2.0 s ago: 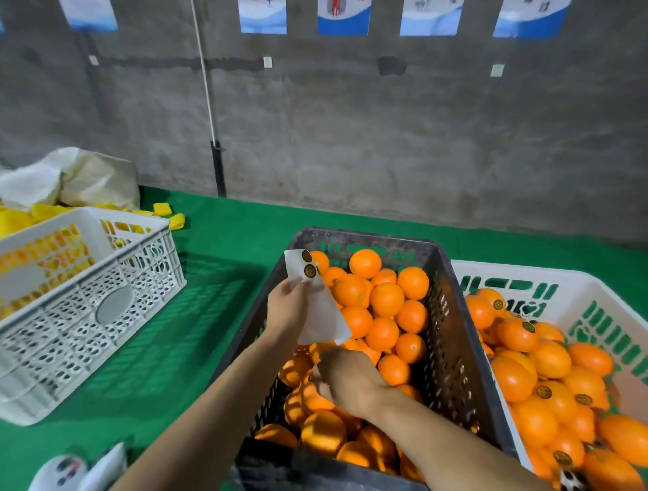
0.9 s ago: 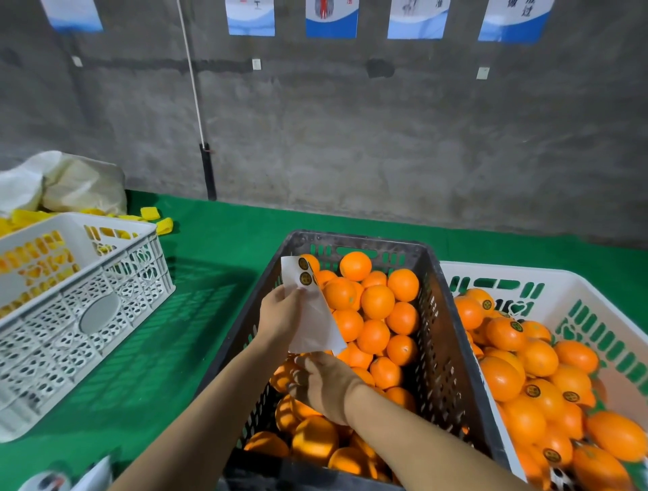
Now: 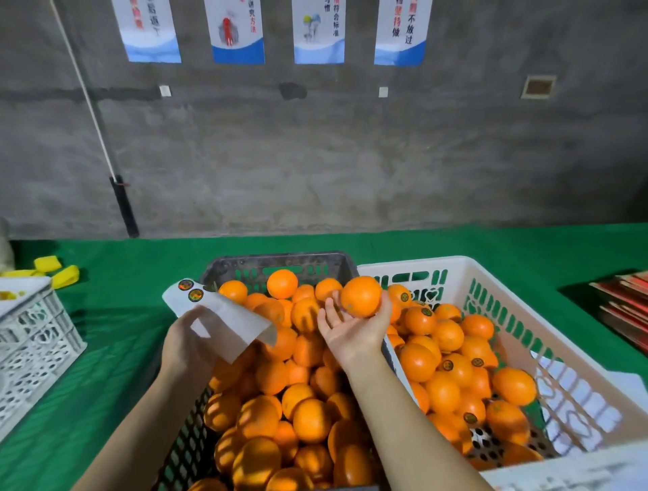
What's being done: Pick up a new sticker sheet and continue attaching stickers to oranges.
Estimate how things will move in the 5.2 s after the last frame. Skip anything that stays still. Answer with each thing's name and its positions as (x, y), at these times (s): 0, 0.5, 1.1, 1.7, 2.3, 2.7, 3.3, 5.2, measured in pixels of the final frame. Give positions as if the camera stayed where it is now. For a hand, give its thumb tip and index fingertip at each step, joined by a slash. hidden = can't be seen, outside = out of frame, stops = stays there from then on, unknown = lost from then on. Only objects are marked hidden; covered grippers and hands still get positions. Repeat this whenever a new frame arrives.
white sticker sheet: (221, 317) (239, 324) (260, 356) (264, 358) (239, 331) (211, 321) (233, 328) (239, 346)
orange: (361, 297) (484, 366) hidden hidden hidden hidden hidden hidden
orange: (259, 417) (259, 417) (259, 417) (259, 417) (259, 417) (259, 417) (259, 417) (442, 334)
left hand: (211, 305)/(217, 306) (229, 309)/(230, 305) (256, 328)/(273, 329) (261, 320)/(277, 329) (217, 303)/(233, 311) (180, 305)/(199, 309) (198, 302)/(216, 319) (214, 312)/(223, 312)
right hand: (379, 286)/(341, 290) (400, 279)/(362, 275) (264, 331)/(269, 311) (274, 327)/(267, 319) (287, 317)/(285, 336) (260, 380)/(267, 391) (257, 404)/(254, 405) (397, 296)/(355, 275)

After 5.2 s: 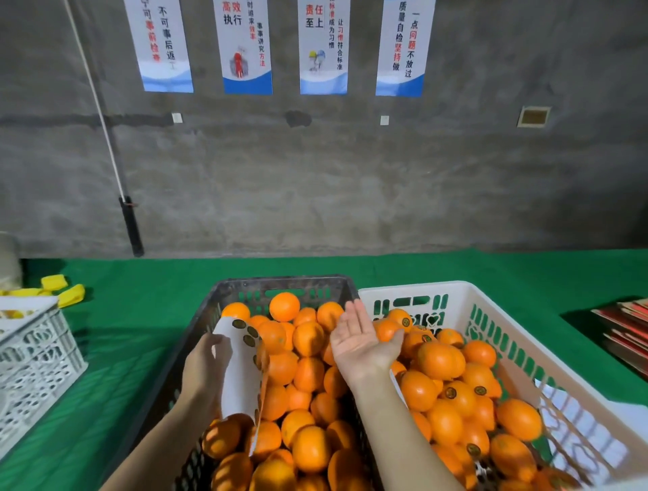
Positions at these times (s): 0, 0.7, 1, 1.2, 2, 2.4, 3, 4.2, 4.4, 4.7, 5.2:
white sticker sheet: (240, 370) (256, 398) (256, 404) (255, 394) (251, 370) (252, 372) (251, 373) (251, 377) (251, 377) (253, 383) (251, 377)
orange: (273, 478) (273, 478) (273, 478) (273, 478) (273, 478) (273, 478) (267, 487) (403, 343) (420, 326) (494, 420) (494, 420)
left hand: (217, 335)/(225, 335) (259, 348)/(264, 338) (258, 354)/(264, 343) (253, 353)/(265, 344) (229, 346)/(233, 330) stops
right hand: (397, 322)/(356, 300) (268, 349)/(275, 352) (273, 349)/(279, 375) (277, 346)/(270, 359) (264, 453)/(263, 451) (265, 454)/(275, 457) outside/(258, 457) unknown

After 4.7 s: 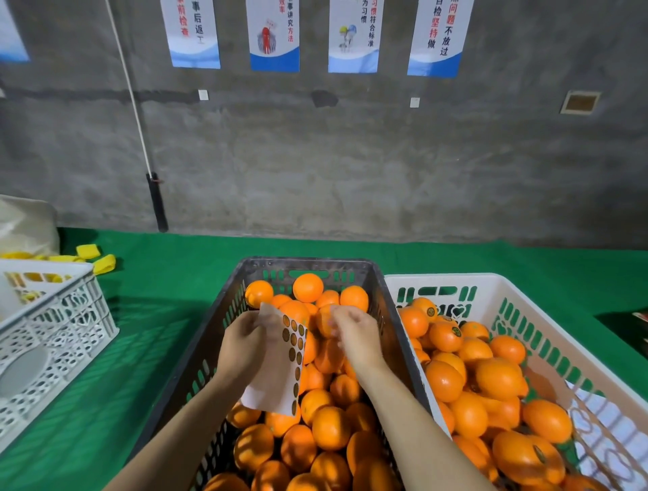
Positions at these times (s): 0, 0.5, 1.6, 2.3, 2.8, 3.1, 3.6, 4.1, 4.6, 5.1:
white sticker sheet: (277, 359) (277, 353) (268, 376) (295, 329) (288, 358) (267, 357) (284, 360) (269, 338) (286, 342) (293, 365)
orange: (331, 427) (331, 427) (331, 427) (331, 427) (331, 427) (331, 427) (330, 427) (362, 279) (493, 430) (493, 430)
left hand: (261, 323)/(267, 312) (283, 320)/(286, 326) (277, 324)/(291, 334) (283, 328)/(281, 341) (286, 319)/(273, 336) (251, 317)/(252, 335) (288, 325)/(273, 344) (257, 303)/(257, 328) (285, 316)/(288, 327) (299, 325)/(306, 336)
right hand: (332, 305)/(324, 317) (286, 338)/(281, 328) (292, 348)/(282, 356) (318, 389)/(326, 381) (331, 413)/(330, 411) (324, 412)/(328, 402) (328, 445)/(346, 400) (372, 279)/(352, 284) (396, 298)/(374, 298) (305, 332)/(308, 316)

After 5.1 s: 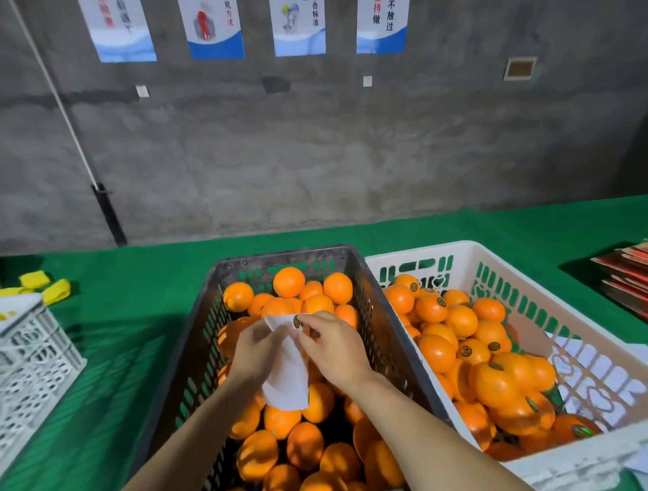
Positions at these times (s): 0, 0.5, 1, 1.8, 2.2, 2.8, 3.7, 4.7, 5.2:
white sticker sheet: (287, 364) (287, 367) (284, 346) (243, 322) (246, 319) (233, 313) (290, 346) (284, 351) (282, 342)
orange: hidden hidden hidden (286, 345) (286, 345) (289, 345) (450, 310) (565, 408) (565, 408)
left hand: (287, 322)/(296, 333) (278, 331)/(284, 347) (262, 325)/(271, 326) (189, 318)/(204, 324) (196, 312)/(212, 321) (170, 318)/(169, 313) (253, 311)/(262, 305) (274, 330)/(286, 314) (271, 329)/(291, 314)
right hand: (294, 328)/(295, 312) (288, 334)/(287, 346) (315, 322)/(318, 341) (302, 327)/(310, 334) (284, 353)/(293, 336) (289, 361)/(303, 341) (402, 276)/(367, 251) (280, 320)/(281, 312) (289, 317)/(292, 338)

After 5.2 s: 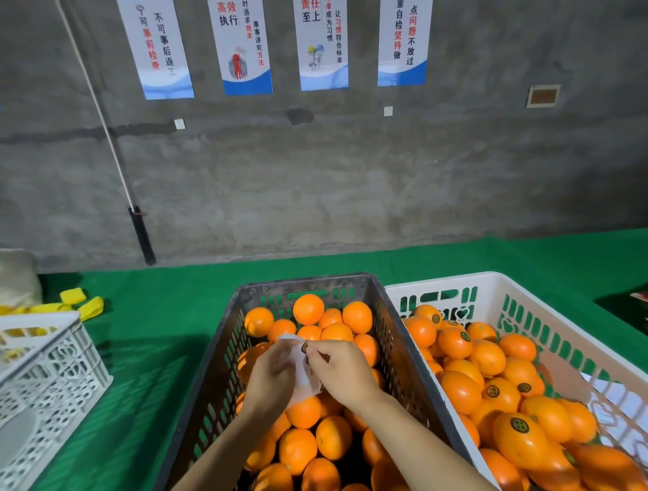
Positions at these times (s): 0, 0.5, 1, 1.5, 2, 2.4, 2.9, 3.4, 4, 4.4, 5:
white sticker sheet: (301, 373) (302, 380) (303, 390) (302, 399) (297, 386) (279, 359) (284, 360) (284, 362) (274, 342) (299, 359) (300, 368)
orange: (337, 335) (337, 335) (337, 335) (337, 335) (337, 335) (337, 335) (337, 335) (337, 341) (361, 289) (459, 340) (557, 382)
left hand: (290, 358)/(310, 344) (293, 362)/(315, 348) (299, 355)/(313, 356) (293, 357)/(303, 367) (276, 347)/(282, 363) (237, 343)/(245, 341) (243, 348)/(249, 343) (249, 347)/(250, 343) (238, 355)/(239, 347) (255, 346)/(261, 347) (290, 341)/(298, 349)
right hand: (309, 347)/(311, 369) (307, 347)/(316, 373) (303, 351)/(315, 371) (297, 359)/(306, 377) (319, 346)/(332, 369) (345, 334)/(343, 342) (331, 349)/(332, 333) (342, 348)/(349, 323) (366, 285)/(352, 305) (444, 311)/(414, 309) (302, 347)/(301, 333)

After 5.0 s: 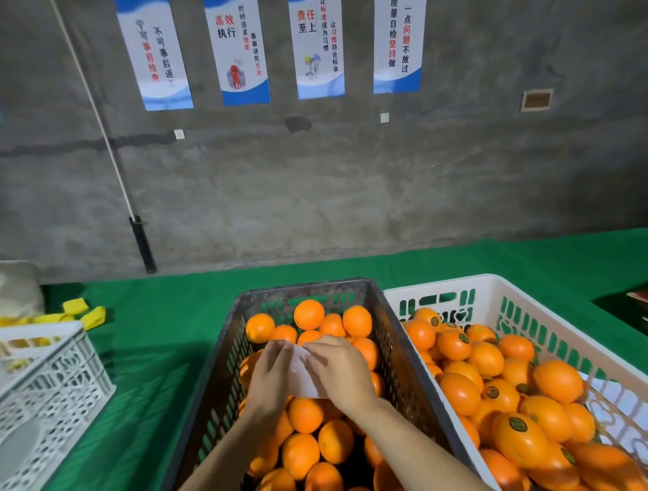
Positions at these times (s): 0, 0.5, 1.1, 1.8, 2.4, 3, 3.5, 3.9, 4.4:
white sticker sheet: (302, 373) (304, 386) (258, 339) (269, 346) (258, 338) (314, 365) (307, 383) (296, 375) (295, 389)
orange: hidden hidden (309, 377) (309, 377) (308, 364) (422, 314) hidden hidden hidden
left hand: (291, 346)/(299, 354) (289, 354)/(296, 363) (232, 341)/(239, 355) (244, 340)/(249, 348) (228, 341)/(235, 342) (278, 350)/(286, 364) (287, 352)/(278, 373) (304, 358)/(297, 366) (294, 368)/(295, 378)
right hand: (303, 352)/(302, 338) (308, 351)/(317, 374) (324, 363)/(330, 372) (313, 375)/(314, 363) (298, 369)/(318, 369) (435, 319)/(388, 308) (322, 341)/(324, 342) (309, 359)/(311, 359) (307, 370)/(329, 386)

